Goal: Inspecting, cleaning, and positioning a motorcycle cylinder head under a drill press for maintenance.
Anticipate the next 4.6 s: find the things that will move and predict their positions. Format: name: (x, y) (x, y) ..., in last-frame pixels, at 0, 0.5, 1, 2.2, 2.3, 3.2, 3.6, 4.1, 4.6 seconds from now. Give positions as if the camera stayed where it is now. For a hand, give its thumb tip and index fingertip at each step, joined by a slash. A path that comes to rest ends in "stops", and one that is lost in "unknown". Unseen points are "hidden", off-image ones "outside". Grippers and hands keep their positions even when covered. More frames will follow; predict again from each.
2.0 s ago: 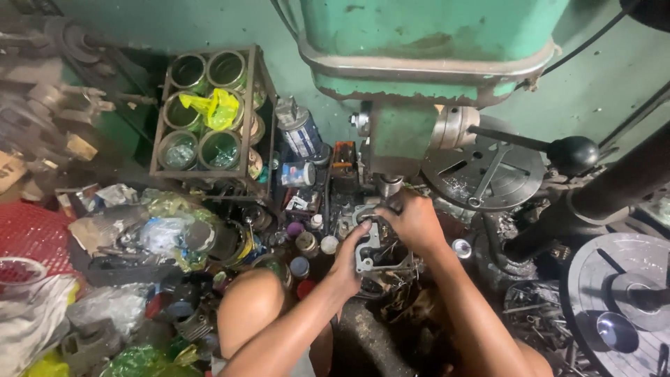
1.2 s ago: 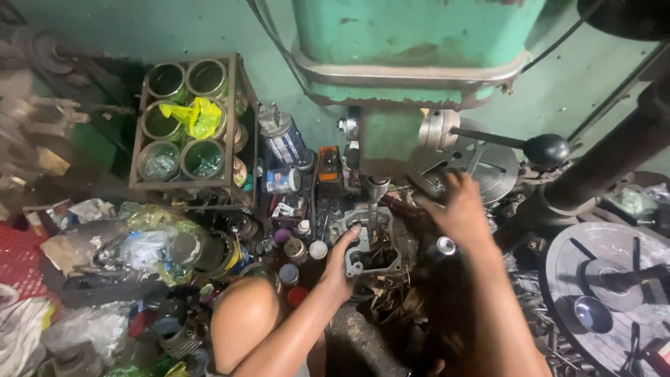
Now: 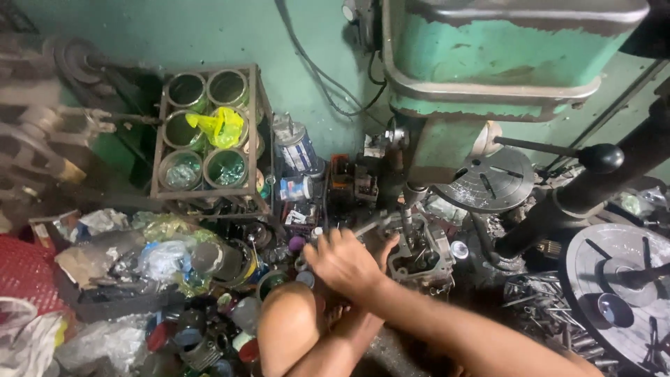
motorcycle cylinder head: (417, 251) (427, 248) (426, 248) (420, 257) (420, 258) (438, 256) (433, 251) (435, 251) (406, 253)
steel open-end wrench: (363, 228) (373, 216) (382, 221) (421, 207) (423, 208) hidden hidden hidden hidden
left hand: (460, 333)/(446, 325) (461, 304)/(458, 301) (434, 271)/(442, 272) (390, 228)/(416, 237) (390, 229)/(416, 237) (404, 235)/(432, 236) (402, 230)/(430, 240) (402, 229)/(426, 238) (391, 229)/(394, 243)
right hand: (322, 254)/(317, 249) (338, 226)/(337, 223) (342, 239)/(342, 238) (437, 191)/(428, 193) (434, 190)/(424, 196) (427, 212)/(428, 213) (450, 229)/(426, 213) (430, 205)/(406, 207) (443, 228)/(442, 226)

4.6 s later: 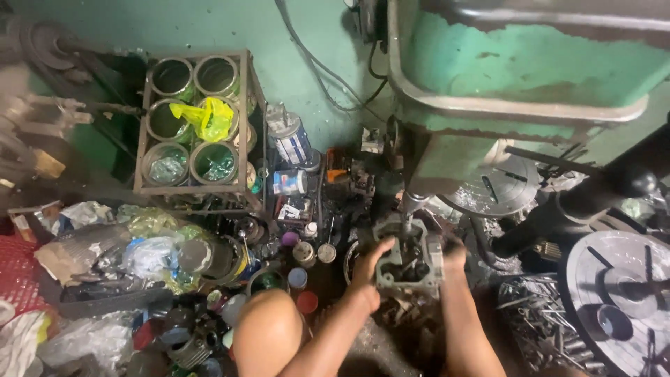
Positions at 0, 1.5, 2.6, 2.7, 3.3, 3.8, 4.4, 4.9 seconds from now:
motorcycle cylinder head: (406, 257) (409, 249) (405, 244) (402, 244) (405, 241) (401, 240) stops
left hand: (394, 238)/(395, 249) (375, 215)/(338, 215) (368, 94)/(349, 88) (381, 141)/(350, 130) (403, 192)/(394, 210) (390, 194)/(390, 208) (390, 197)/(389, 210) (383, 199)/(385, 211)
right hand: (444, 230)/(443, 227) (427, 258)/(430, 250) (423, 253)/(431, 235) stops

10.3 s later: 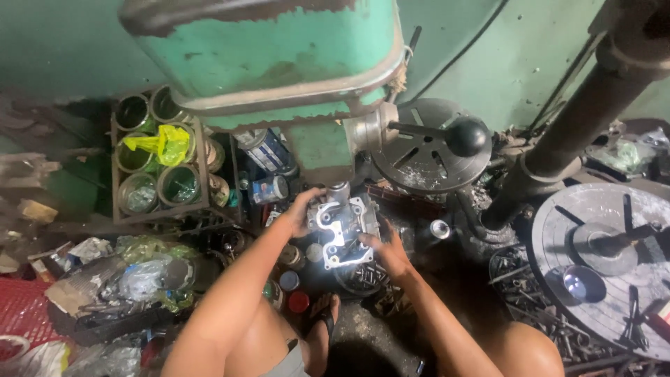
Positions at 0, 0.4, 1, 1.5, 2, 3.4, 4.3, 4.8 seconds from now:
motorcycle cylinder head: (343, 230) (344, 232) (344, 232) (344, 232) (344, 231) (343, 231) (345, 232) (363, 236)
left hand: (325, 192)/(327, 204) (326, 193)/(329, 204) (325, 193)/(330, 203) (326, 192)/(327, 204) (326, 191)/(332, 202) (327, 191)/(329, 203) (537, 302)/(543, 279) (593, 305)/(600, 290)
right hand: (358, 240)/(380, 221) (356, 243)/(375, 222) (354, 240)/(376, 220) (356, 238)/(381, 221) (362, 240)/(381, 222) (361, 240)/(380, 224) (373, 243)/(374, 222) (379, 238)/(393, 216)

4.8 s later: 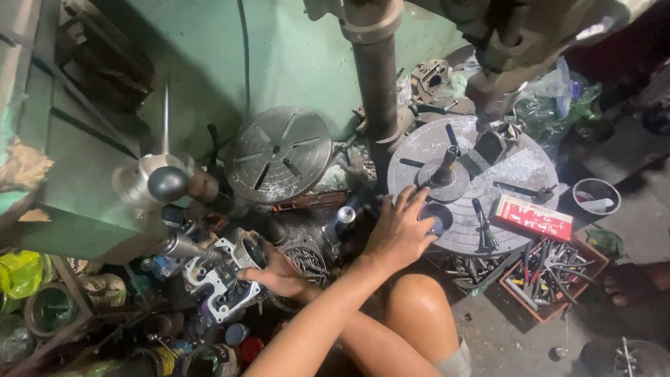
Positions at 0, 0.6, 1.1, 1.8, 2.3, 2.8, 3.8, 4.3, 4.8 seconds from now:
left hand: (434, 237)/(433, 222) (433, 236)/(433, 227) (433, 237)/(431, 226) (411, 242)/(402, 221) (194, 298)/(226, 276) (202, 285)/(228, 275) (192, 248)/(201, 253) (199, 250)/(207, 252) (191, 258)/(205, 260)
right hand: (232, 274)/(257, 240) (237, 276)/(264, 243) (239, 276)/(265, 243) (238, 271)/(259, 245) (230, 280)/(263, 249) (219, 282)/(245, 250) (216, 286)/(245, 250) (201, 289)/(237, 250) (216, 283)/(248, 249)

